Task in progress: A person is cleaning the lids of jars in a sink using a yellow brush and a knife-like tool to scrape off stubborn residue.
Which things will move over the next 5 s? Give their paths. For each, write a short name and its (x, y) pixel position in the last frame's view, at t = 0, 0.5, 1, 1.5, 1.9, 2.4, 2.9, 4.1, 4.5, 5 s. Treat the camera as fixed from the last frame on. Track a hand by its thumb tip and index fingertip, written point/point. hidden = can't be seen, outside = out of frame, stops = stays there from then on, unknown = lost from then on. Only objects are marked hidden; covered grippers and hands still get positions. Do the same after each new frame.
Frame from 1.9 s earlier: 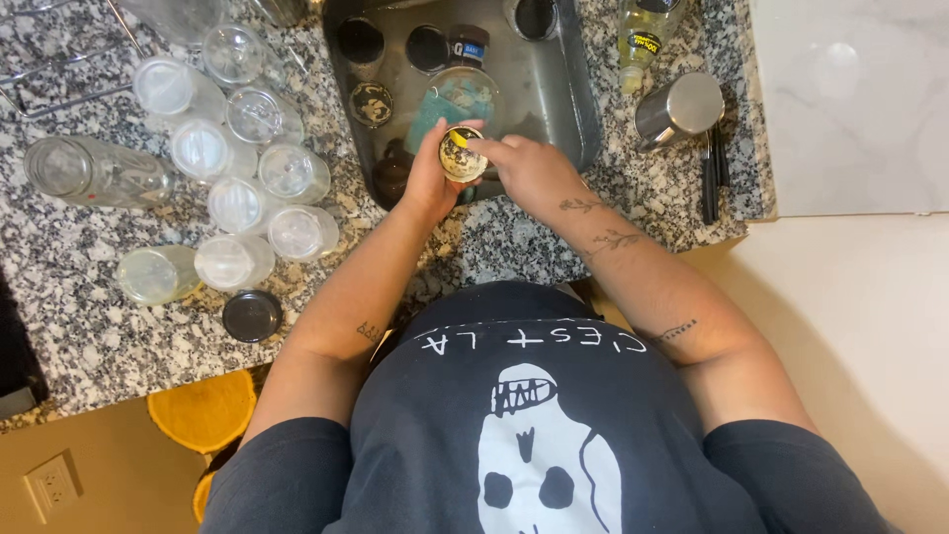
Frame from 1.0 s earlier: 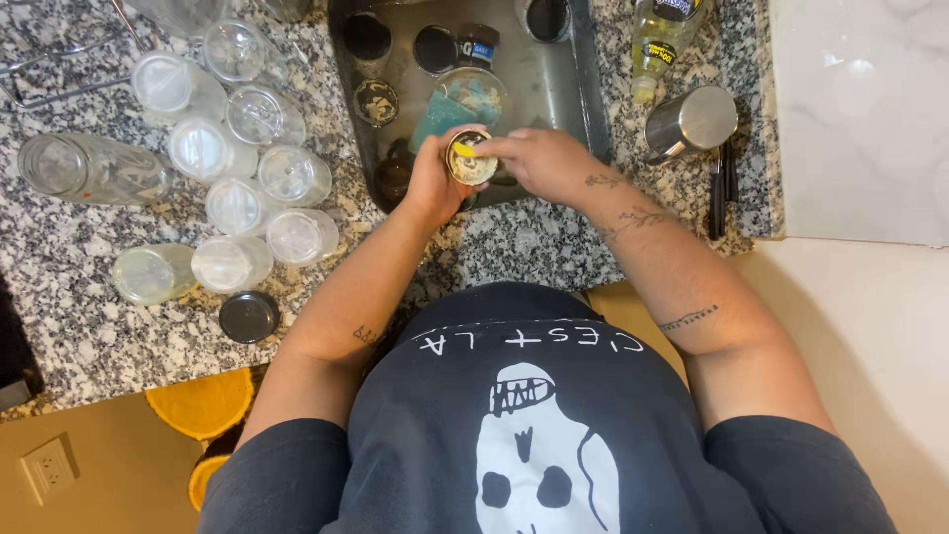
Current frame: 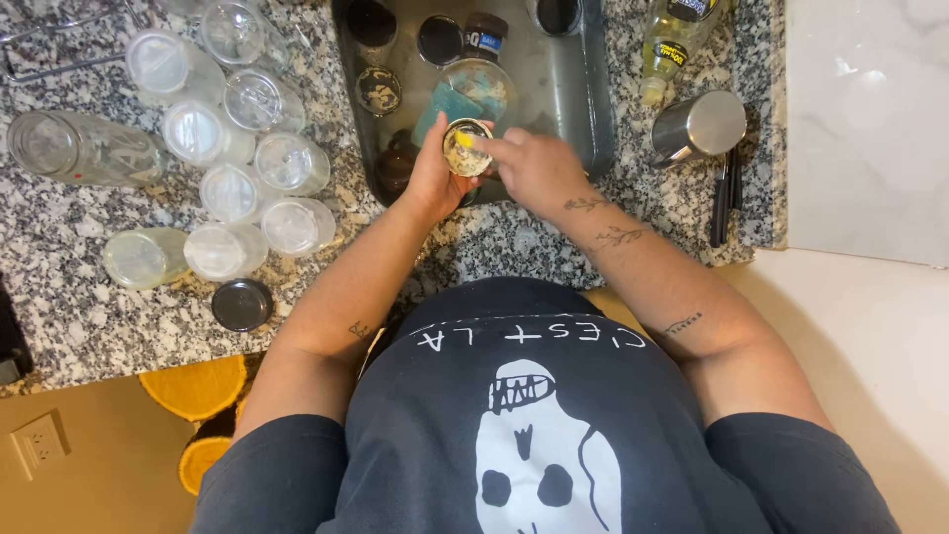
right hand: (501, 159)/(472, 149) (500, 170)/(468, 159) (499, 170)/(473, 161) (499, 172)/(470, 161) (498, 163)/(470, 151) (501, 156)/(471, 148) (498, 163)/(471, 157) (501, 159)/(476, 159) (515, 142)/(482, 151) (506, 132)/(470, 119)

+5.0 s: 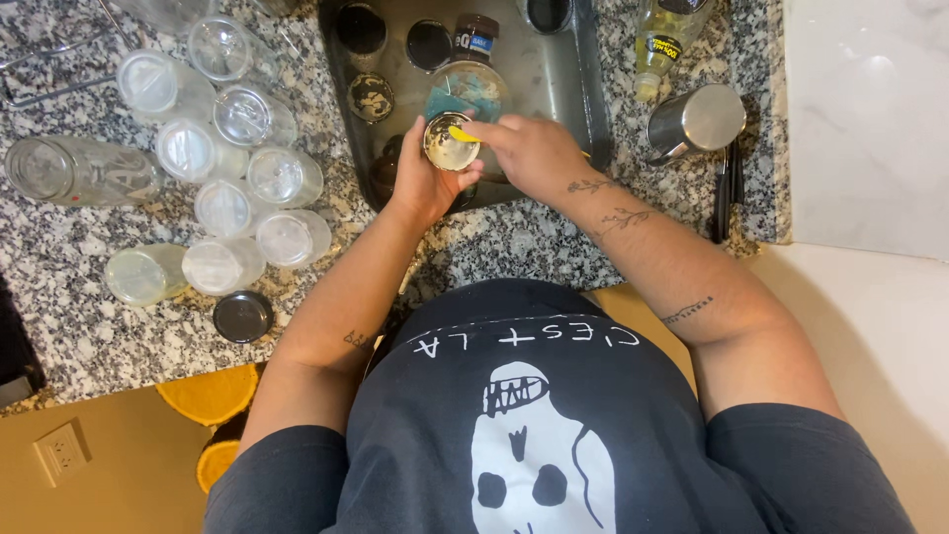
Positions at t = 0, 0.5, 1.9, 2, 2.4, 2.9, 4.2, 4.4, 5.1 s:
black jar lid with cream residue: (451, 142) (461, 152) (461, 153) (467, 156) (465, 152) (466, 153) (459, 144) (453, 146) (436, 144)
yellow plastic scraping tool: (464, 135) (453, 156) (454, 166) (461, 170) (462, 166) (459, 158) (481, 144) (471, 153) (445, 147)
left hand: (416, 114)/(471, 121) (435, 119)/(478, 145) (442, 124)/(474, 153) (445, 123)/(477, 153) (443, 122)/(475, 155) (444, 119)/(476, 153) (431, 138)/(469, 112) (423, 114)/(462, 113) (413, 124)/(432, 111)
right hand: (498, 137)/(462, 126) (489, 158)/(461, 153) (483, 169)/(471, 172) (489, 166)/(480, 171) (491, 159)/(477, 166) (490, 153)/(480, 158) (504, 148)/(492, 153) (491, 161)/(484, 167) (462, 162)/(450, 155)

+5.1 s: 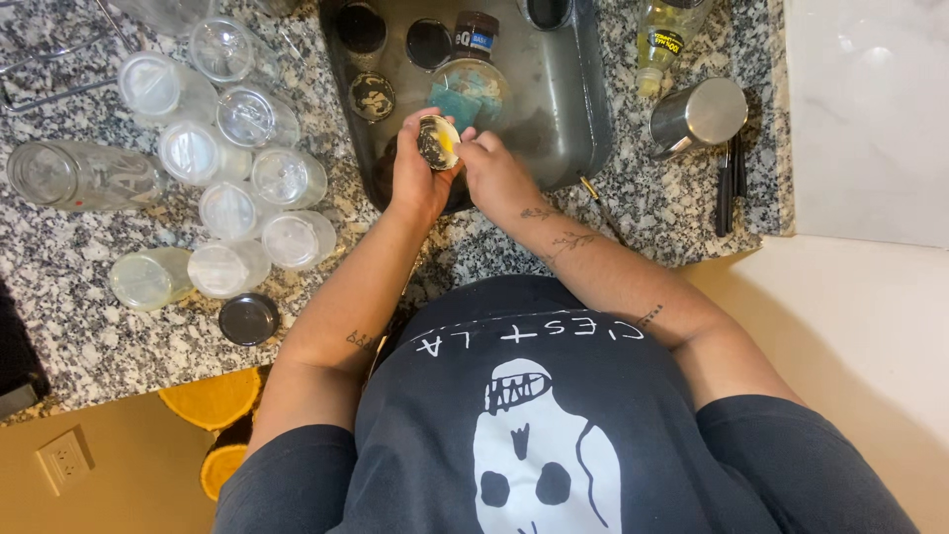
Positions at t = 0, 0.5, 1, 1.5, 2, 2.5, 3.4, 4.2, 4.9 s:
black jar lid with cream residue: (437, 142) (435, 139) (438, 144) (438, 146) (447, 145) (449, 152) (455, 150) (471, 136) (519, 141)
yellow plastic scraping tool: (448, 145) (447, 144) (438, 138) (443, 150) (465, 141) (458, 137) (463, 133) (561, 117) (619, 136)
left hand: (414, 122)/(433, 109) (409, 119)/(431, 108) (415, 126)/(437, 116) (411, 125)/(435, 115) (416, 121)/(446, 118) (422, 121)/(462, 127) (430, 119)/(461, 120) (476, 120)/(478, 103) (519, 167)/(520, 119)
right hand: (465, 159)/(453, 153) (464, 155)/(454, 149) (460, 157)/(444, 155) (465, 159)/(452, 160) (489, 154)/(481, 162) (484, 155)/(462, 145) (491, 145)/(478, 138) (547, 109)/(533, 114) (608, 125)/(593, 123)

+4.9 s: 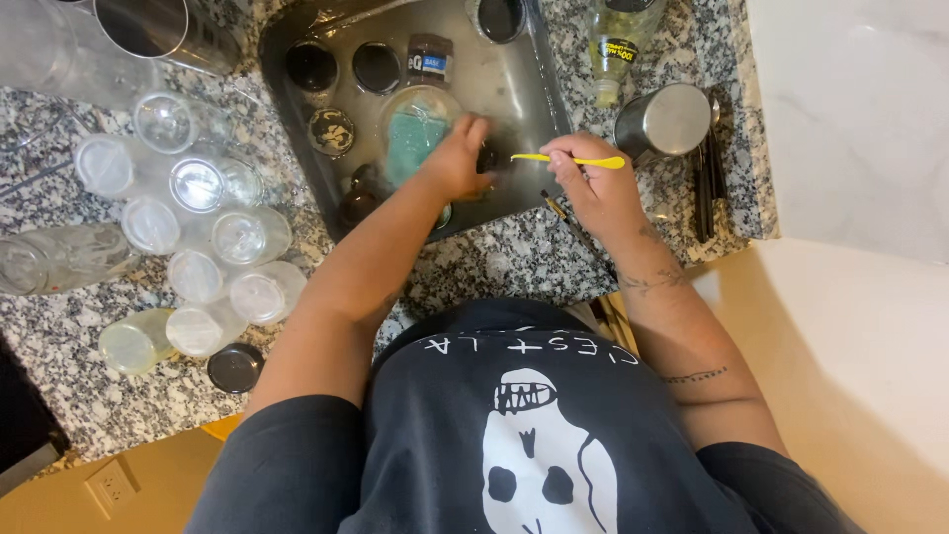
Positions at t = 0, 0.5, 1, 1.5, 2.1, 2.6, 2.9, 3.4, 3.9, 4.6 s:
black jar lid with cream residue: (488, 156) (433, 147) (424, 176) (430, 168) (429, 165) (426, 172) (416, 168) (407, 166) (411, 171) (401, 171)
yellow plastic scraping tool: (569, 159) (541, 162) (491, 187) (496, 188) (501, 162) (494, 167) (494, 169) (490, 174) (484, 197) (483, 185)
left hand: (490, 182)/(486, 132) (405, 122)/(442, 117) (401, 154)/(433, 145) (404, 140)/(428, 130) (403, 141)/(421, 129) (402, 148)/(424, 135) (389, 147)/(414, 132) (375, 147)/(406, 134) (387, 154)/(410, 139) (368, 157)/(397, 139)
right hand: (556, 150)/(542, 147) (507, 163)/(504, 157) (460, 184)/(455, 184) (455, 175)/(453, 172) (449, 170)/(450, 171) (445, 174)/(447, 176) (443, 171)/(445, 172) (440, 178)/(439, 181) (440, 189)/(442, 192) (434, 189)/(435, 192)

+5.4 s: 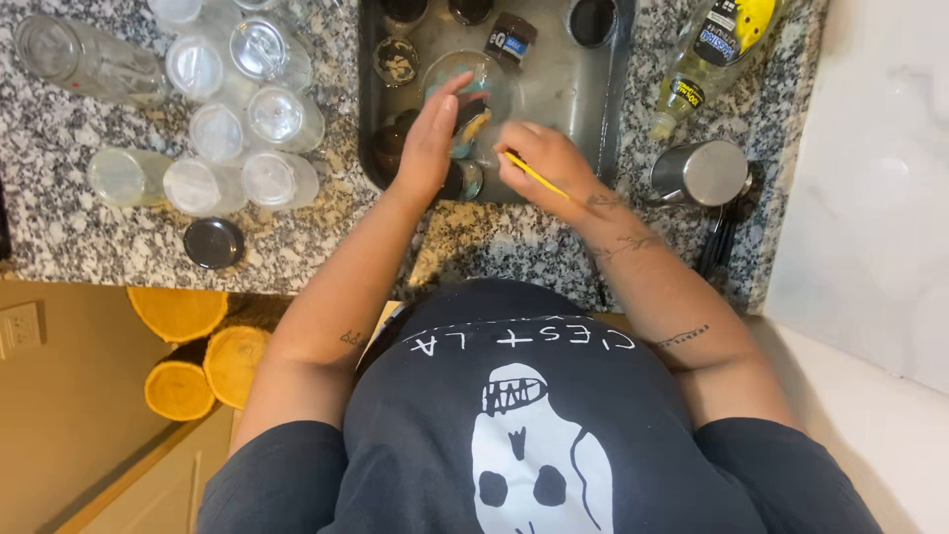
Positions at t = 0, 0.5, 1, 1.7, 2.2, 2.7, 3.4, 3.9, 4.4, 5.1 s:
black jar lid with cream residue: (472, 122) (490, 128) (490, 123) (487, 119) (484, 120) (465, 121) (465, 120) (480, 136) (479, 122) (470, 121)
yellow plastic scraping tool: (534, 174) (587, 153) (565, 164) (551, 168) (550, 172) (546, 162) (542, 170) (530, 170) (540, 182) (552, 157)
left hand: (458, 103)/(475, 76) (488, 96)/(507, 86) (482, 96)/(508, 89) (476, 96)/(500, 91) (461, 93)/(499, 95) (435, 92)/(473, 89) (439, 97)/(465, 81) (462, 106)/(495, 95) (471, 101)/(495, 87) (457, 90)/(490, 90)
right hand: (506, 162)/(504, 157) (541, 146)/(538, 144) (522, 142)/(524, 143) (510, 141)/(518, 144) (508, 148)/(512, 147) (489, 148)/(489, 153) (500, 154)/(503, 156) (493, 151)/(490, 146) (512, 162)/(503, 152) (510, 155)/(510, 151)

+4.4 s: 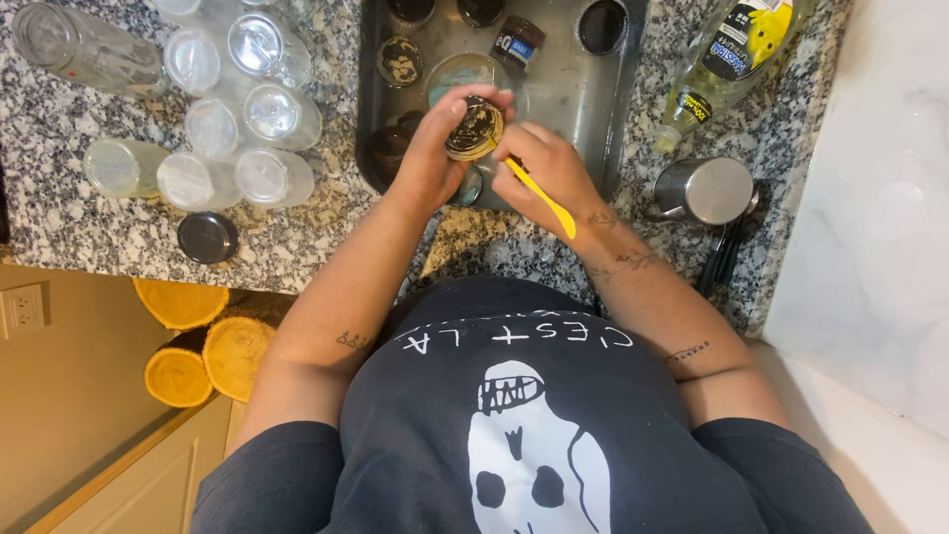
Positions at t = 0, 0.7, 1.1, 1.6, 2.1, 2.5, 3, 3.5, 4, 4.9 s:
black jar lid with cream residue: (474, 128) (464, 127) (470, 128) (464, 123) (466, 128) (464, 128) (464, 126) (464, 125) (460, 124) (460, 112)
yellow plastic scraping tool: (537, 190) (548, 165) (540, 180) (531, 171) (535, 173) (528, 177) (535, 172) (530, 182) (525, 180) (575, 145)
left hand: (466, 106)/(493, 91) (452, 94)/(486, 95) (459, 102)/(492, 98) (445, 96)/(475, 97) (447, 100)/(477, 102) (438, 96)/(469, 97) (444, 99)/(476, 96) (448, 97)/(478, 97) (442, 97)/(467, 98) (431, 86)/(455, 73)
right hand: (509, 168)/(500, 158) (506, 162)/(505, 158) (509, 160)/(506, 157) (493, 156)/(489, 160) (497, 161)/(489, 163) (488, 160)/(483, 165) (500, 159)/(497, 155) (494, 167)/(492, 167) (484, 170)/(487, 168) (541, 117)/(523, 138)

